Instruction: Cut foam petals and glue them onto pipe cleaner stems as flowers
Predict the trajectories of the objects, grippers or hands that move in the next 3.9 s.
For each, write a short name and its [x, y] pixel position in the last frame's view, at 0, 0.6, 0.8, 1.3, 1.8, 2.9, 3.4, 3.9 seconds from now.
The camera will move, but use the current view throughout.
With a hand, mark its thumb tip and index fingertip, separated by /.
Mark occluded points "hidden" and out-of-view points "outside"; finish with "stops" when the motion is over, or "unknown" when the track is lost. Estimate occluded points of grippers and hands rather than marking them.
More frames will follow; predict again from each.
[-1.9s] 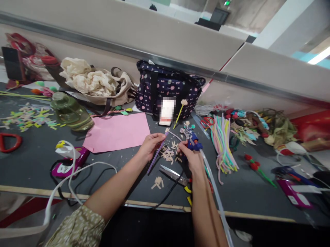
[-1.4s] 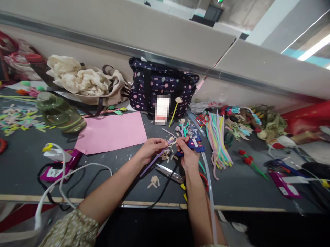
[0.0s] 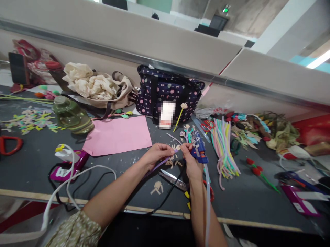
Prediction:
blue hot glue gun: [199, 150] [199, 151] [205, 151] [193, 146] [183, 146] [189, 144] [197, 143] [195, 146]
purple pipe cleaner stem with petals: [163, 162] [163, 162] [164, 159] [158, 153] [157, 152] [161, 157] stops
left hand: [176, 152]/[174, 154] [176, 151]/[174, 154] [173, 147]/[171, 150] [167, 139]/[165, 141] [166, 139]/[164, 140] [167, 140]/[166, 140] [169, 142]/[168, 142] [170, 144]/[168, 145]
right hand: [183, 145]/[186, 149] [185, 145]/[187, 149] [189, 144]/[188, 146] [183, 147]/[185, 148] [176, 153]/[179, 152] [179, 148]/[178, 147] [186, 144]/[190, 144] [183, 146]/[187, 146]

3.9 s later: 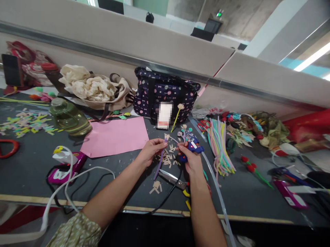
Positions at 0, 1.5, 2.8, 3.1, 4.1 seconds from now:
blue hot glue gun: [192, 145] [181, 151] [181, 151] [181, 151] [189, 146]
left hand: [168, 144]/[167, 145] [165, 141]/[162, 142] [165, 141]/[162, 142] [165, 141]/[162, 141] [164, 139]/[161, 140]
right hand: [180, 146]/[185, 145] [171, 153]/[172, 160] [170, 155]/[173, 160] [170, 155]/[174, 162] [179, 147]/[179, 150]

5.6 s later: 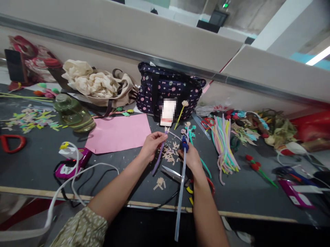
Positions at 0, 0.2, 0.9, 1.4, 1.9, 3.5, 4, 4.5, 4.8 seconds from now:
blue hot glue gun: [184, 143] [181, 145] [193, 142] [202, 144] [199, 144] [208, 145] [202, 146] stops
left hand: [169, 136]/[165, 138] [168, 136]/[166, 138] [170, 139]/[168, 140] [177, 148]/[173, 149] [179, 152]/[175, 152] [175, 144]/[173, 143] [176, 146]/[174, 146] [177, 147]/[174, 148] [176, 144]/[173, 145]
right hand: [180, 150]/[183, 148] [178, 152]/[181, 148] [182, 145]/[182, 144] [188, 143]/[191, 143] [186, 145]/[187, 145] [194, 142]/[195, 145] [188, 143]/[192, 146] stops

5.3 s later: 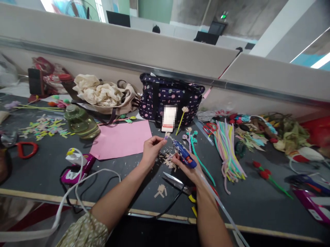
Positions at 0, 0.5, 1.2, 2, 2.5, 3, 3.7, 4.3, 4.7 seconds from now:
blue hot glue gun: [186, 155] [184, 156] [186, 156] [203, 153] [202, 152] [202, 153] [201, 154] [198, 157] [198, 154]
purple pipe cleaner stem with petals: [159, 150] [159, 150] [159, 151] [167, 158] [169, 159] [169, 159] [169, 159] [169, 159] [166, 156]
left hand: [167, 141]/[165, 142] [168, 141]/[166, 142] [168, 141]/[166, 142] [178, 155]/[175, 156] [180, 158]/[177, 159] [181, 158]/[178, 159] [181, 158]/[177, 159] [180, 156]/[177, 158] [176, 152]/[175, 154]
right hand: [174, 159]/[177, 159] [174, 161]/[175, 161] [175, 163]/[176, 163] [188, 149]/[193, 154] [188, 148]/[192, 153] [189, 149]/[189, 153] [188, 149]/[191, 152] [187, 150]/[190, 152] [185, 150]/[186, 145]

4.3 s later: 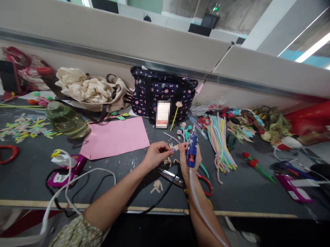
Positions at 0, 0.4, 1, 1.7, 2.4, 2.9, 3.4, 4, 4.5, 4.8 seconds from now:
blue hot glue gun: [192, 151] [191, 149] [191, 149] [190, 147] [193, 148] [191, 148] [190, 146] [189, 144] [183, 143] [184, 142]
purple pipe cleaner stem with petals: [163, 155] [161, 152] [161, 153] [161, 153] [160, 151] [153, 154] [155, 148] [151, 148] stops
left hand: [174, 152]/[171, 154] [170, 148]/[169, 150] [171, 148]/[170, 150] [170, 148]/[171, 150] [168, 147]/[168, 149] [168, 148]/[167, 151] [166, 142]/[165, 142] [155, 134]/[155, 135] stops
right hand: [181, 145]/[184, 147] [179, 145]/[180, 140] [180, 145]/[181, 144] stops

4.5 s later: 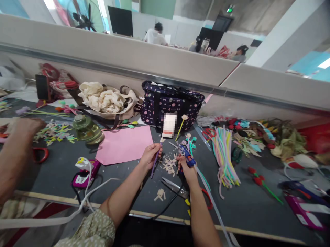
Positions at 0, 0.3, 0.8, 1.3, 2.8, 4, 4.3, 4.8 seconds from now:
blue hot glue gun: [187, 156] [188, 156] [202, 171] [214, 202] [189, 157] [186, 166] stops
purple pipe cleaner stem with petals: [156, 159] [157, 158] [156, 156] [158, 162] [160, 165] [163, 165] [164, 170] [164, 172]
left hand: [161, 145]/[161, 147] [161, 145]/[161, 146] [160, 145]/[160, 145] [164, 148]/[163, 149] [165, 149]/[164, 149] [166, 147]/[164, 148] [168, 152]/[169, 152] [170, 153]/[169, 154]
right hand: [180, 157]/[179, 156] [180, 159]/[182, 155] [196, 170]/[191, 165] [207, 200]/[203, 195] [185, 156]/[180, 157] [179, 166]/[177, 166] stops

